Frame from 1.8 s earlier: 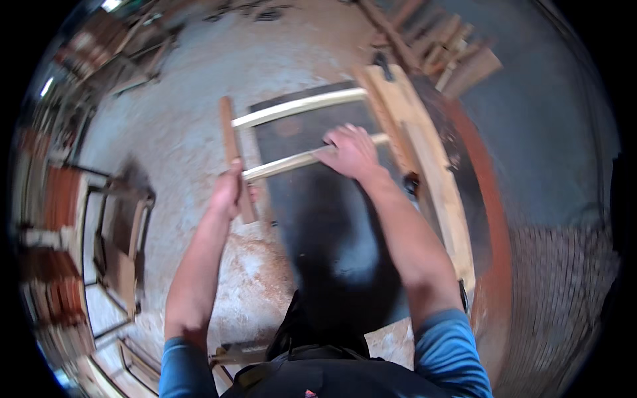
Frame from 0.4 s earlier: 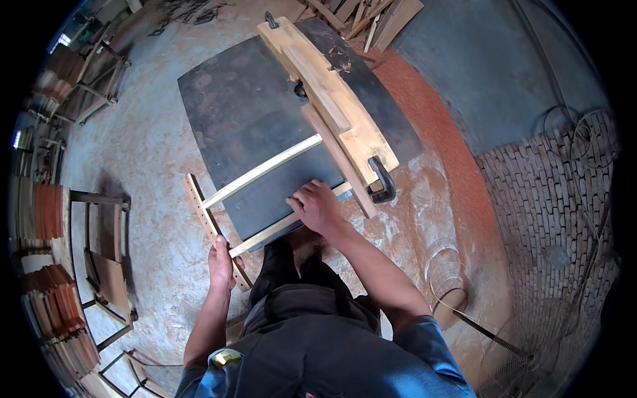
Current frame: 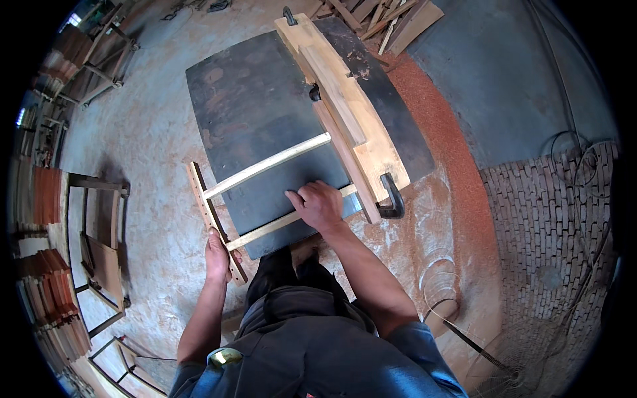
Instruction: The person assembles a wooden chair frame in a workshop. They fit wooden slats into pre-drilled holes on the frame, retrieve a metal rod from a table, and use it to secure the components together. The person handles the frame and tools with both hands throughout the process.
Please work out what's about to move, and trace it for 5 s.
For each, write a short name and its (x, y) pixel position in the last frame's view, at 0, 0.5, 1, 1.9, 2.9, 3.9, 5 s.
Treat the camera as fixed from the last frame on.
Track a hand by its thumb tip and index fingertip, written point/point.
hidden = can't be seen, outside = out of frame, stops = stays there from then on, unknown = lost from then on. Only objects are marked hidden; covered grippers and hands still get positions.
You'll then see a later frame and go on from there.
wooden chair frame with pale slats and brown rails: (281, 191) (271, 171) (259, 140) (238, 95) (145, 153) (132, 314) (182, 371)
left hand: (210, 228)/(225, 237) (202, 208)/(216, 220) (190, 175)/(203, 188) (181, 127)/(196, 138) (92, 191)/(105, 177) (208, 354)/(206, 346) (240, 390)/(236, 383)
right hand: (289, 193)/(307, 201) (280, 172)/(297, 180) (265, 137)/(282, 145) (249, 90)/(265, 96) (203, 169)/(200, 157) (155, 320)/(170, 324) (165, 342)/(184, 357)

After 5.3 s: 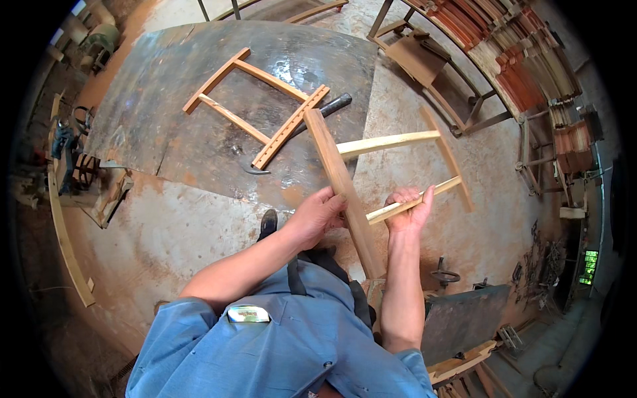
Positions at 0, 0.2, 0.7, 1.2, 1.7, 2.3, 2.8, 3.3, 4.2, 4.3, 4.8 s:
wooden chair frame with pale slats and brown rails: (398, 174) (357, 153) (303, 105) (245, 83) (193, 109) (186, 137) (167, 157) (150, 161) (160, 149) (168, 146) (178, 134)
wooden chair frame with orange slats and rails: (254, 102) (254, 102) (254, 102) (254, 102) (254, 102) (254, 102) (262, 107) (259, 101) (307, 74) (322, 80) (339, 94)
left hand: (345, 195)/(352, 194) (326, 172)/(335, 173) (268, 151)/(281, 154) (232, 151)/(234, 157) (182, 169)/(180, 173) (159, 176)/(158, 180) (138, 190)/(136, 195) (132, 200)/(137, 205) (133, 182)/(135, 188) (137, 177)/(138, 182) (139, 150)/(134, 151)
right hand: (435, 188)/(418, 197) (414, 176)/(398, 186) (382, 130)/(356, 139) (236, 126)/(236, 127) (319, 85)/(291, 86) (233, 137)/(243, 135) (295, 147)/(309, 150) (282, 139)/(281, 147) (363, 122)/(359, 121) (397, 139)/(386, 135) (415, 165)/(400, 156)

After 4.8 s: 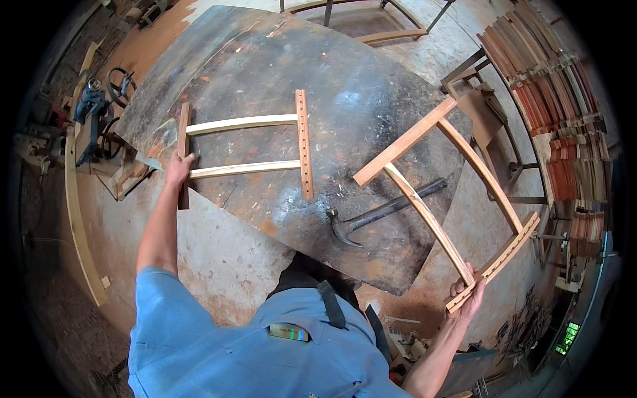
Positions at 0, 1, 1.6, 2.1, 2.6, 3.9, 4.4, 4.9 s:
wooden chair frame with pale slats and brown rails: (244, 147) (224, 155) (214, 141) (221, 142) stops
wooden chair frame with orange slats and rails: (455, 199) (395, 158) (391, 160) (396, 163) stops
left hand: (192, 155)/(183, 151) (276, 200)/(264, 180) (256, 176)/(257, 155) (317, 250)/(319, 234) (385, 294)/(387, 284) (440, 253)/(438, 240) (440, 245)/(422, 241) (478, 199)/(471, 191)
right hand: (485, 279)/(477, 268) (423, 218)/(411, 218) (404, 221)/(394, 224) (394, 274)/(387, 273) (434, 305)/(429, 306) (452, 278)/(450, 281) (484, 275)/(482, 278) (492, 280)/(488, 280)

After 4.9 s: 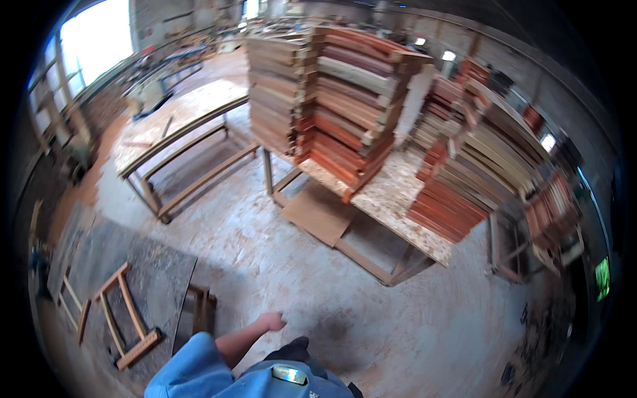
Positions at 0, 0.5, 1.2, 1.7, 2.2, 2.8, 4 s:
wooden chair frame with pale slats and a red drilled rail: hidden hidden hidden hidden hidden (290, 38) outside
left hand: (286, 323)/(281, 315) (273, 358)/(267, 356) (227, 344)/(220, 341) (157, 341)/(165, 339) (156, 357)/(160, 354) (125, 254)/(128, 256) (130, 305)/(129, 310)
right hand: (378, 396)/outside (405, 359)/(403, 362) (373, 336)/(380, 339) (346, 305)/(347, 308) (304, 252)/(305, 258) (267, 61)/(276, 51) outside

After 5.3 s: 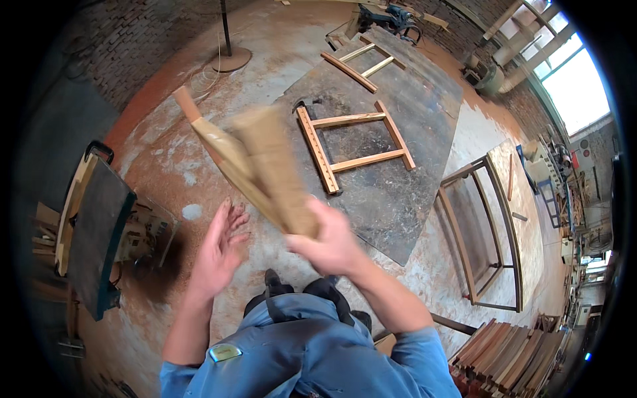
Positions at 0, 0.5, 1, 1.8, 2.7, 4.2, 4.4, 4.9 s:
wooden chair frame with pale slats and a red drilled rail: (249, 169) (153, 182) (129, 227) (113, 221) (116, 209) (100, 248) (99, 255) (94, 270)
left hand: (242, 238)/(227, 200) (135, 242)/(127, 224) (122, 308)/(119, 291) (144, 258)/(154, 253) (149, 229)/(159, 220) (127, 276)/(136, 265) (126, 284)/(133, 272) (121, 302)/(127, 290)
right hand: (286, 243)/(287, 209) (180, 229)/(172, 201) (143, 194)/(143, 198) (111, 190)/(117, 183) (105, 199)/(108, 189) (91, 242)/(93, 231) (89, 249)/(90, 238) (84, 265)/(86, 254)

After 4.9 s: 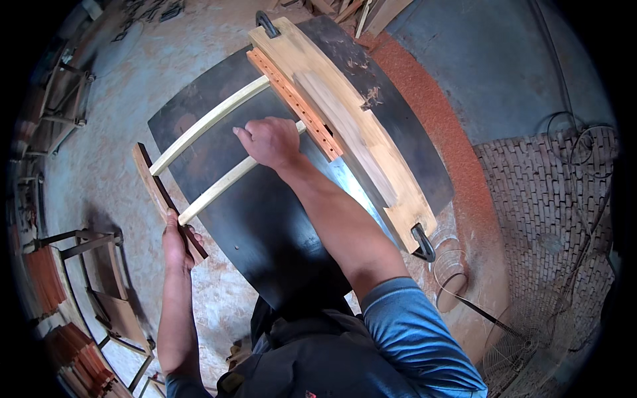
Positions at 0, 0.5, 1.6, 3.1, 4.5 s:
wooden chair frame with pale slats and a red drilled rail: (229, 149) (206, 120) (301, 262) (267, 203) (208, 124)
left hand: (168, 209)/(185, 222) (150, 177)/(165, 190) (242, 298)/(251, 303) (193, 252)/(214, 259) (156, 175)/(177, 175)
right hand: (237, 132)/(258, 139) (213, 129)/(230, 121) (324, 276)/(333, 275) (280, 200)/(300, 207) (232, 110)/(250, 109)

